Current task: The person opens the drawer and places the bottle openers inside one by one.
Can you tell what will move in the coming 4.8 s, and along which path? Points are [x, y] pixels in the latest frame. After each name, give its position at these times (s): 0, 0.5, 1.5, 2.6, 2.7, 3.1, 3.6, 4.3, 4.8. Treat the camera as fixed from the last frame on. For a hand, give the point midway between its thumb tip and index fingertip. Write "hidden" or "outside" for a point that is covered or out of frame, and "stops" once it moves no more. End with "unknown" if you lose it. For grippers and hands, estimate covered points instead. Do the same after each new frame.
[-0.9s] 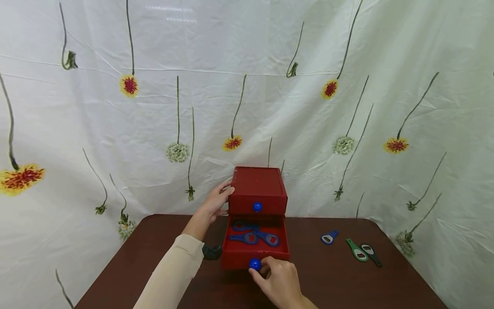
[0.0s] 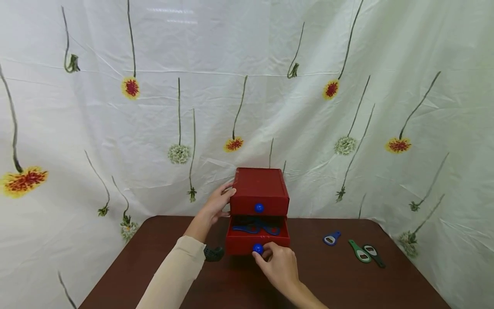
red drawer with blue knob: [258, 241] [258, 237] [259, 229] [259, 225] stops
right hand: [248, 252] [248, 247] [249, 234] [249, 229] [250, 230] [249, 238] [246, 244] [246, 245] [246, 250]

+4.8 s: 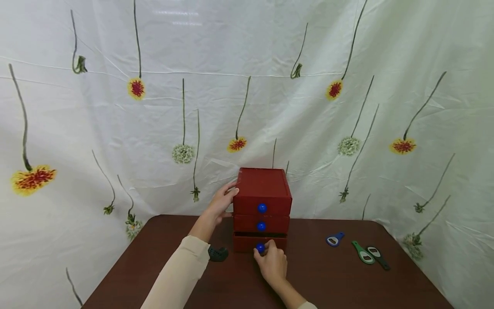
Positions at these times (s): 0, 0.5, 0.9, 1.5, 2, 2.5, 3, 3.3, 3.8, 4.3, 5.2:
red drawer with blue knob: [260, 244] [260, 247] [261, 251] [261, 255] [261, 259] [260, 262] stops
right hand: [249, 250] [249, 255] [249, 262] [249, 269] [249, 275] [249, 283] [248, 289] [248, 291] [258, 269] [266, 249] [300, 225]

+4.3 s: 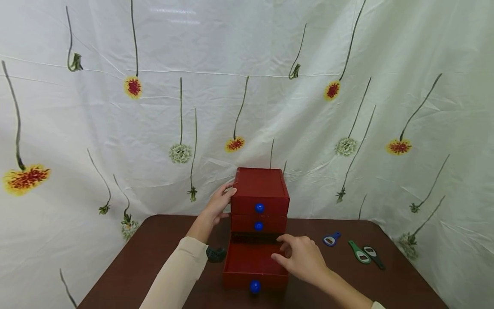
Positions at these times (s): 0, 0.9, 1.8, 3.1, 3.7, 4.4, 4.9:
right hand: [263, 249] [297, 225] [314, 232] [319, 237] [317, 238] [314, 240] [311, 236]

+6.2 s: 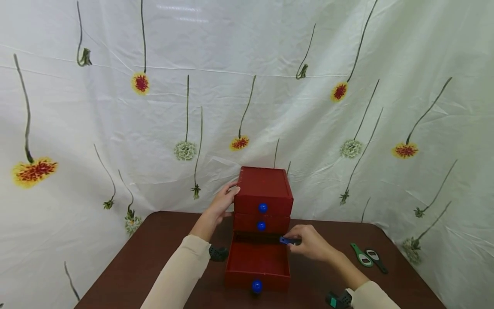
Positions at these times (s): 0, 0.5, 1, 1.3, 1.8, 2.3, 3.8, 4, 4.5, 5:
blue bottle opener: [290, 241] [265, 244] [248, 247] [244, 245] [248, 245] [251, 249] stops
right hand: [276, 242] [251, 245] [235, 247] [232, 243] [232, 242] [244, 238] [318, 229] [325, 233] [338, 239] [346, 246]

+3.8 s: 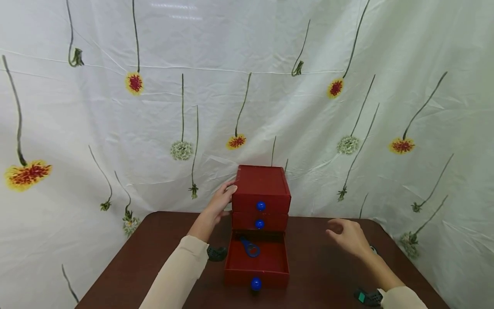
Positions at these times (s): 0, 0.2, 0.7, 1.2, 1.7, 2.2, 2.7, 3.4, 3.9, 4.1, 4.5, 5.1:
green bottle opener: [359, 249] [359, 249] [359, 249] [359, 249] [357, 246] [354, 246] [345, 238] [323, 232] [301, 234] [293, 237] [273, 239] [264, 241]
right hand: [316, 227] [323, 230] [336, 236] [344, 243] [345, 246] [342, 247] [333, 238] [311, 232] [289, 234] [280, 237] [263, 240] [255, 241]

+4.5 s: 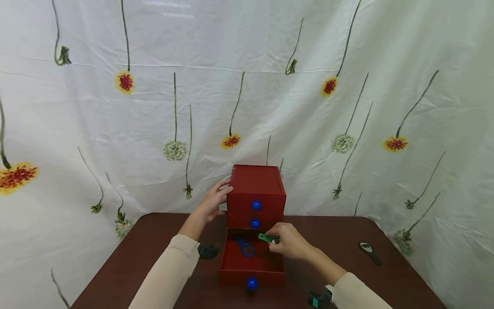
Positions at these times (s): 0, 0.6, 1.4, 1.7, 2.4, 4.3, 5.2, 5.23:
right hand: [258, 240] [251, 241] [263, 235] [272, 233] [300, 231] unknown

